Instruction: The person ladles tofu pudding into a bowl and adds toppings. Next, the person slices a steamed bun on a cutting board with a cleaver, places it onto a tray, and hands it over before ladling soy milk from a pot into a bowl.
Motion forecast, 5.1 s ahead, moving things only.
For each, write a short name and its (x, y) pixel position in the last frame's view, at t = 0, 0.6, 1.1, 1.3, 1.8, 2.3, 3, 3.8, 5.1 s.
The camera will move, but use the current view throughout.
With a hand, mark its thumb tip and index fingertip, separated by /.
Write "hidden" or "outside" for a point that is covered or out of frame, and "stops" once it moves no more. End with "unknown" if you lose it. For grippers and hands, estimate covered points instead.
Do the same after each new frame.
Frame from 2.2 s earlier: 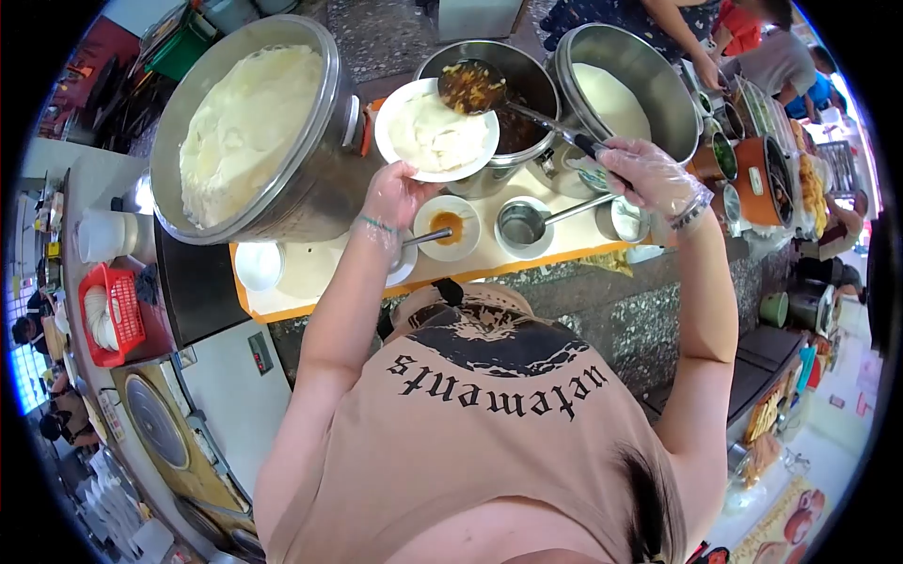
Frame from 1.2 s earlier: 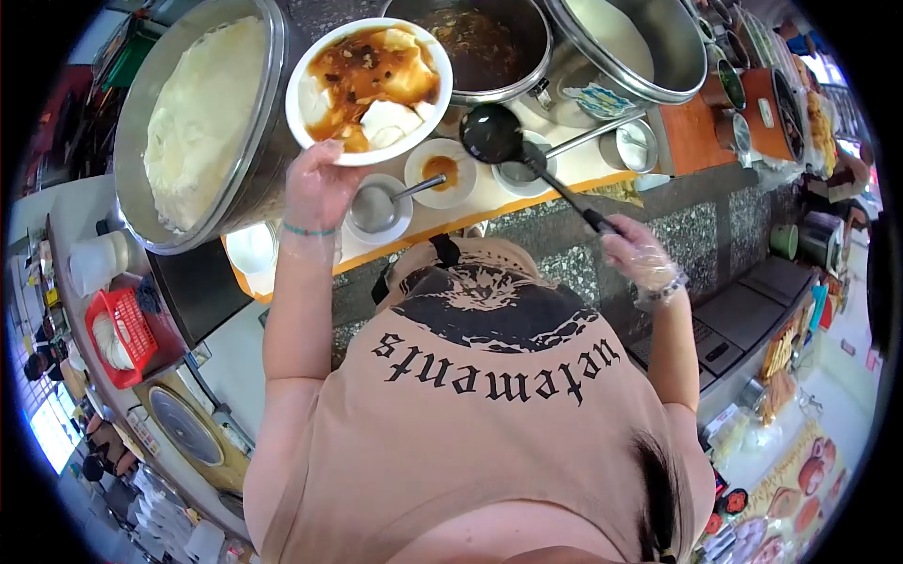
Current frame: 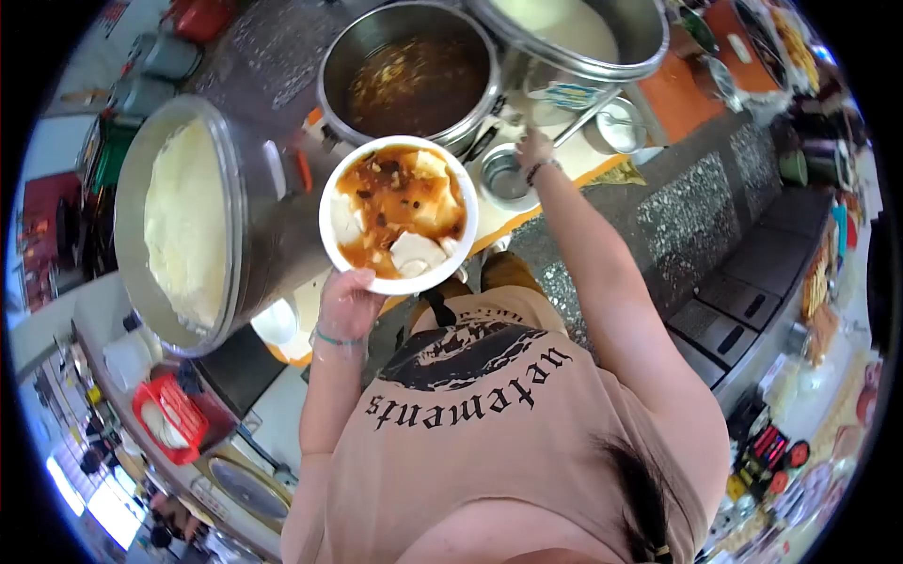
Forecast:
white bowl of tofu pudding: (398, 214) (640, 166) (704, 114) (692, 93) (668, 56) stops
left hand: (366, 278)/(373, 231) (618, 212)/(604, 171) (679, 81)/(697, 94) (666, 62)/(681, 75) (640, 39)/(644, 44) (713, 59)/(711, 62) (752, 129)/(741, 112) (815, 132)/(805, 111) (799, 134)/(780, 103)
right hand: (522, 129)/(518, 132) (719, 146)/(671, 128) (750, 119)/(724, 102) (734, 98)/(711, 86) (702, 51)/(684, 47) (740, 76)/(733, 85) (751, 126)/(740, 119) (753, 92)/(739, 83) (815, 102)/(800, 79)

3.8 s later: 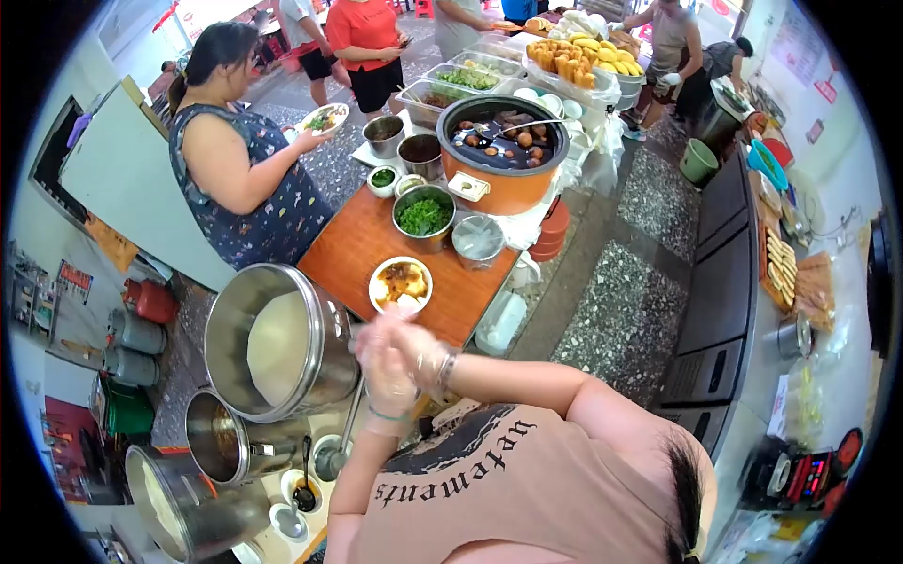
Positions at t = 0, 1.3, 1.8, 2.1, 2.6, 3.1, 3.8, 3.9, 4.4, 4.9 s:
left hand: (398, 348)/(397, 313) (419, 347)/(404, 312) (511, 369)/(502, 370) (629, 292)/(621, 314) (685, 242)/(687, 240) (663, 101)/(668, 107) (629, 69)/(627, 72) (624, 72)/(622, 74) (615, 53)/(616, 56) (611, 35)/(597, 33)
right hand: (381, 326)/(365, 331) (419, 261)/(362, 277) (532, 245)/(500, 235) (676, 241)/(644, 222) (688, 213)/(678, 205) (675, 108)/(673, 110) (635, 71)/(632, 71) (631, 71)/(627, 71) (614, 57)/(619, 59) (625, 46)/(611, 41)

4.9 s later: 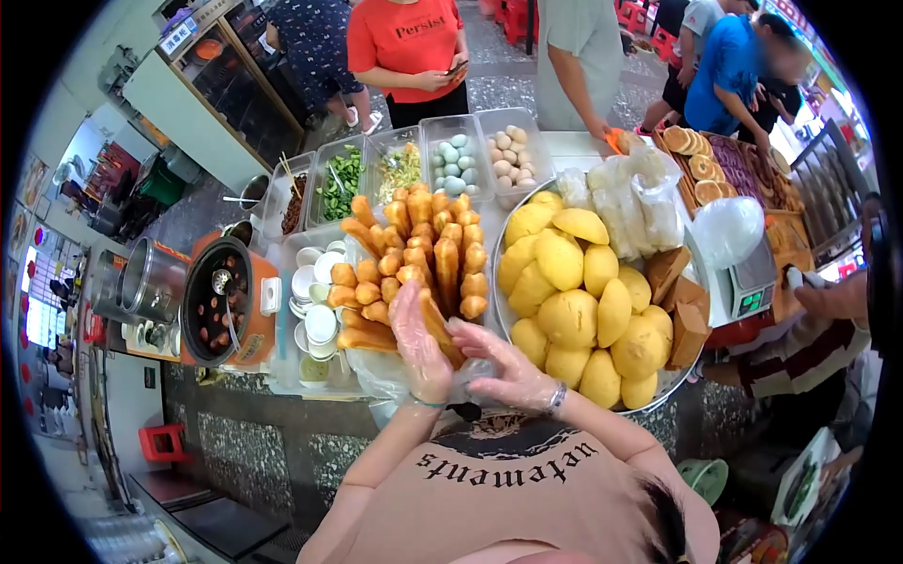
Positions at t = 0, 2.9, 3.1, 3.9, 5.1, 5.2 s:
left hand: (436, 332)/(410, 292) (526, 352)/(533, 329) (518, 357)/(523, 332) (502, 365)/(502, 344) (508, 364)/(515, 343) (507, 363)/(514, 340)

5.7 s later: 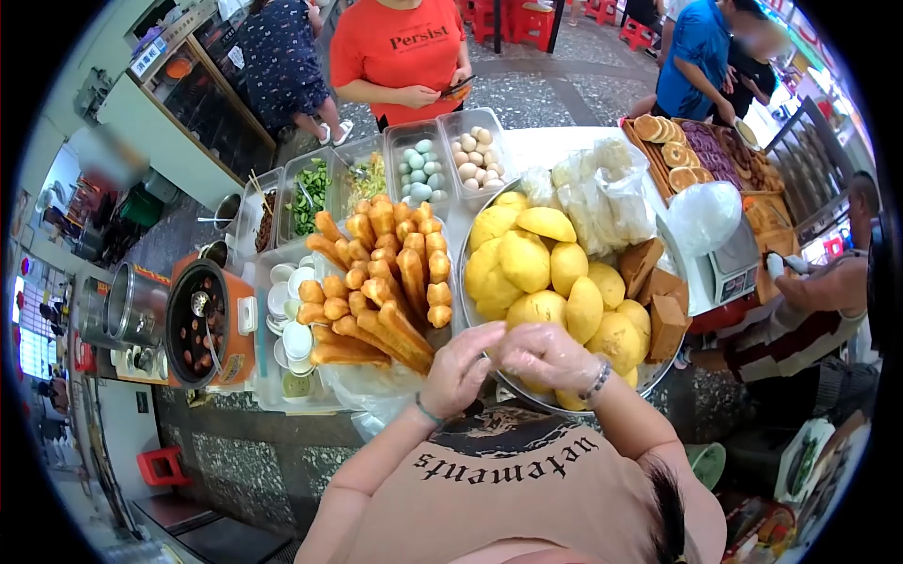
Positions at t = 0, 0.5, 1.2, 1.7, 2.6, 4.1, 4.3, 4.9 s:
left hand: (494, 367)/(502, 339) (524, 368)/(528, 331) (524, 369)/(535, 377) (502, 359)/(523, 402) (449, 350)/(470, 384) (503, 337)/(526, 335) (492, 335)/(521, 331) (482, 347)/(452, 293)
right hand: (508, 366)/(501, 362) (634, 306)/(611, 298) (517, 370)/(499, 350) (514, 357)/(476, 362) (452, 327)/(454, 306) (497, 341)/(488, 335) (526, 314)/(499, 315) (494, 382)/(452, 355)

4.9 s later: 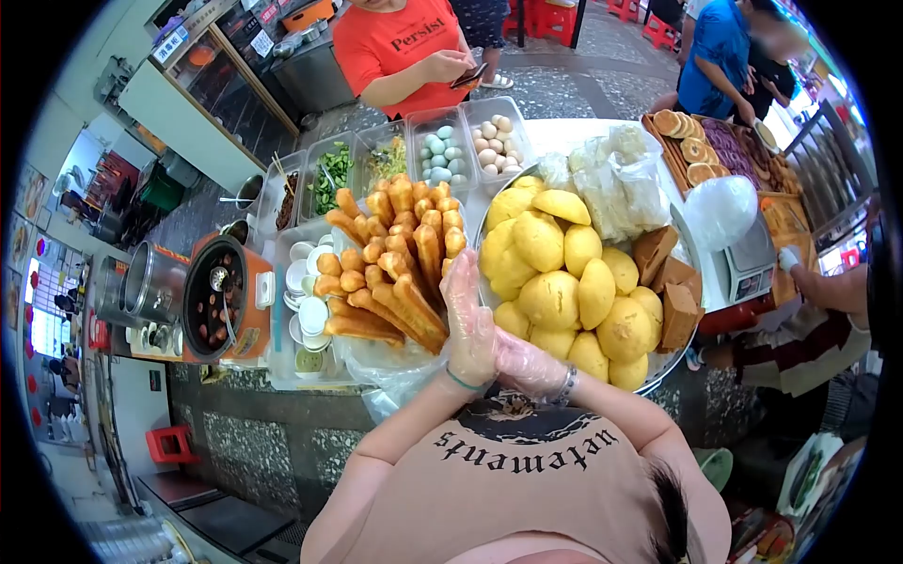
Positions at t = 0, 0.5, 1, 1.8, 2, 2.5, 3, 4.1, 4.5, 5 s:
brown steamed cake block: (679, 316) (679, 316) (677, 312) (669, 277) (665, 276) (664, 273) (653, 284) stops
left hand: (490, 312)/(463, 259) (480, 321)/(455, 278) (552, 400)/(569, 399) (589, 362)/(612, 324) (639, 350)/(642, 316) (660, 351)/(656, 319) (640, 353)/(641, 326) (583, 360)/(589, 355) (577, 381)/(570, 386) (572, 387)/(566, 391)
right hand: (501, 349)/(462, 324) (594, 308)/(580, 300) (676, 312)/(697, 289) (679, 270)/(675, 257) (679, 269)/(677, 248) (675, 283)/(680, 247) (707, 263)/(713, 236) (710, 294)/(715, 275) (699, 322)/(699, 311) (709, 284)/(711, 272)

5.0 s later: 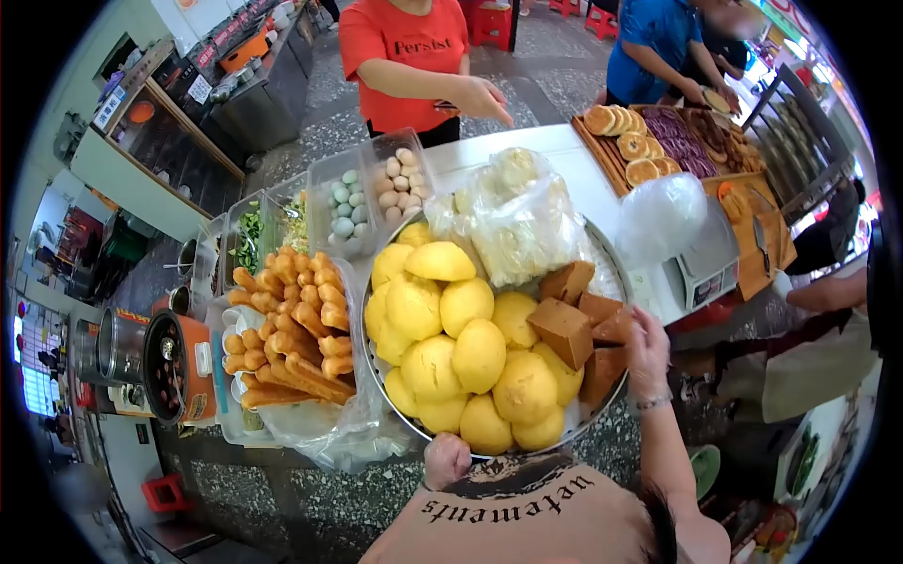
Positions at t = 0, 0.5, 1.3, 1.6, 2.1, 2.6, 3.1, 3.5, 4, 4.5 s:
brown steamed cake block: (562, 331) (562, 320) (576, 333) (581, 341) stops
left hand: (469, 452)/(462, 456) (468, 447)/(462, 453) (464, 445)/(462, 453) (459, 434)/(463, 446) (527, 449)/(537, 450) (491, 449)/(467, 415) (448, 447)/(415, 416) (447, 437)/(422, 411) (472, 432)/(451, 403) (477, 426)/(460, 401)
right hand: (630, 327)/(636, 309) (565, 342)/(581, 307) (587, 366)/(597, 341) (528, 450)/(517, 413) (511, 470)/(490, 439) (493, 493)/(463, 445) (488, 434)/(475, 425) (491, 348)/(474, 332) (488, 359)/(470, 343) (691, 215)/(730, 188)

